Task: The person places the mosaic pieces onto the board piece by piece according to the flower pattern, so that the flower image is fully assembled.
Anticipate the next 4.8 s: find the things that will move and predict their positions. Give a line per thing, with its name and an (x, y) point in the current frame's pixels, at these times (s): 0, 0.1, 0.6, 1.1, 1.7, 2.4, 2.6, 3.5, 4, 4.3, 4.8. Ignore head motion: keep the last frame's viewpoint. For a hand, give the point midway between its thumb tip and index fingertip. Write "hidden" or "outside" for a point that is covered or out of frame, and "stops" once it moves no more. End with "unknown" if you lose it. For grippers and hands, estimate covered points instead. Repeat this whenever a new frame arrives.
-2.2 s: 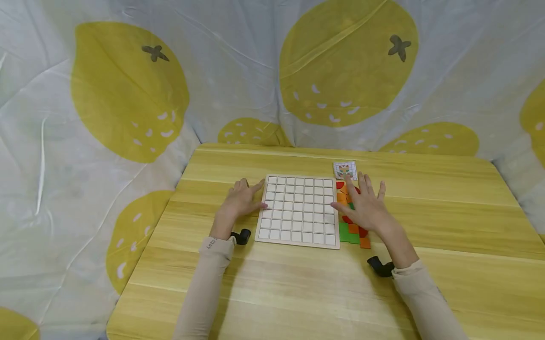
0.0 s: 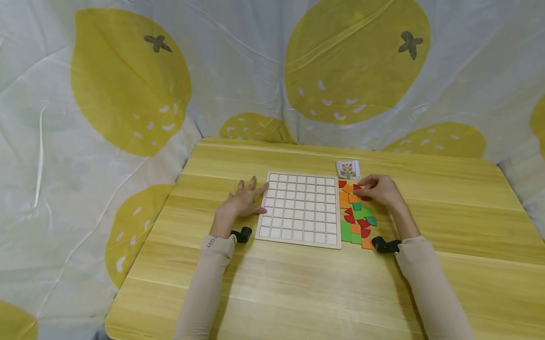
red quarter-circle tile: (357, 187) (357, 187) (357, 187) (357, 186) (327, 188) (315, 185) (312, 184) stops
right hand: (352, 189) (351, 190) (354, 190) (353, 189) (324, 189) (311, 185) (309, 185) (305, 186) (308, 184) (328, 180) (350, 186)

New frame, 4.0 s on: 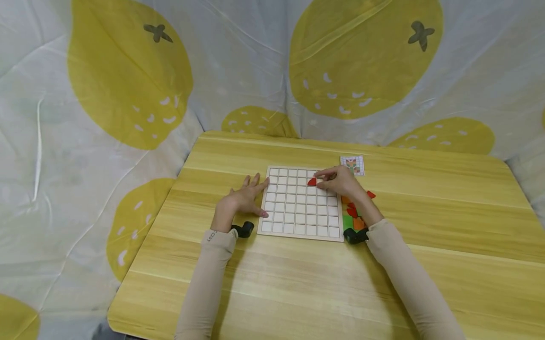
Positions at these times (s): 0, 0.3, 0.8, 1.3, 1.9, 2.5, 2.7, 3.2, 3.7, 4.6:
right hand: (311, 180) (332, 176) (354, 183) (349, 181) (340, 179) (345, 181) (348, 188) (349, 205) (350, 201) (349, 200)

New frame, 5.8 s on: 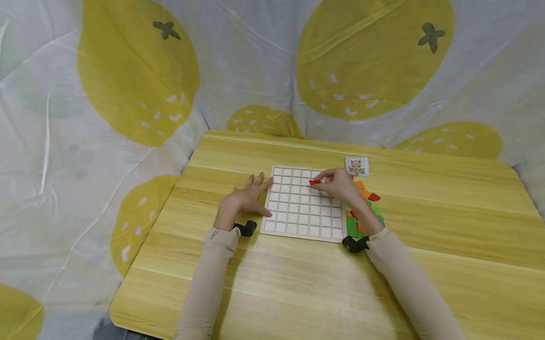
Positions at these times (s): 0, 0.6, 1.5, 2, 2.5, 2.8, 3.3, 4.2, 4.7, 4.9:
right hand: (309, 185) (302, 182) (309, 176) (352, 180) (369, 197) (370, 198) (368, 199) (370, 195) (371, 201) (369, 199)

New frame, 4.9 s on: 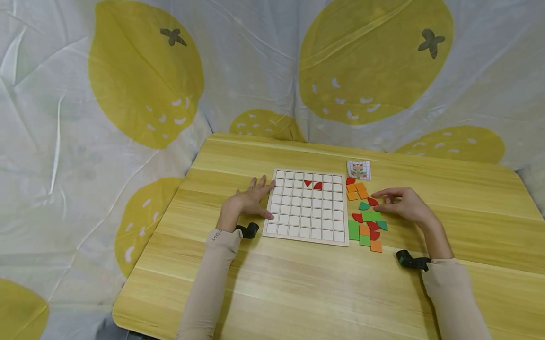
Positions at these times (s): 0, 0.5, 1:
red quarter-circle tile: (373, 202) (372, 201) (361, 196)
right hand: (371, 203) (367, 203) (355, 198)

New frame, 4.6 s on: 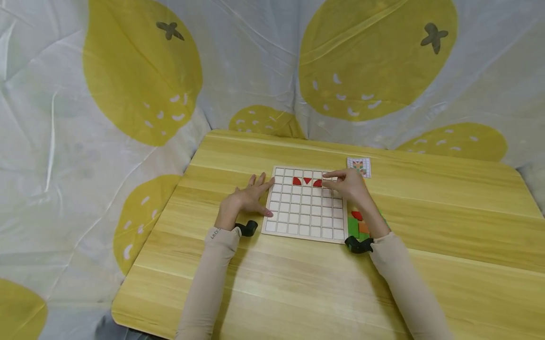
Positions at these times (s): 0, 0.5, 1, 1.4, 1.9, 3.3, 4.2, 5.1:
orange square tile: (363, 192) (363, 192) (363, 191) (364, 191) (363, 192) (319, 192) stops
right hand: (318, 181) (355, 188) (359, 193) (361, 194) (360, 195) (317, 192) (344, 185) (357, 185)

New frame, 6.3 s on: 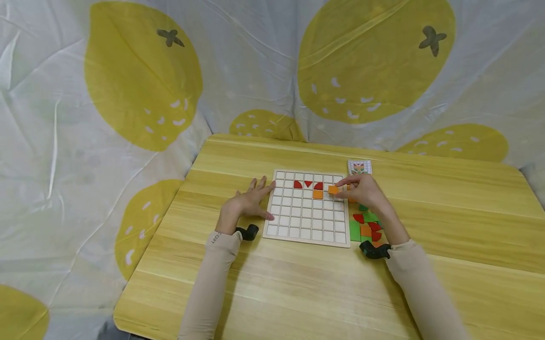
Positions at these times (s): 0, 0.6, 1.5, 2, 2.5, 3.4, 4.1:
orange square tile: (334, 190) (309, 194) stops
orange square tile: (353, 198) (353, 198) (353, 198) (353, 198) (353, 198) (354, 200) (331, 196)
right hand: (331, 192) (306, 196) (302, 192) (337, 184) (352, 198) (352, 202) (328, 199)

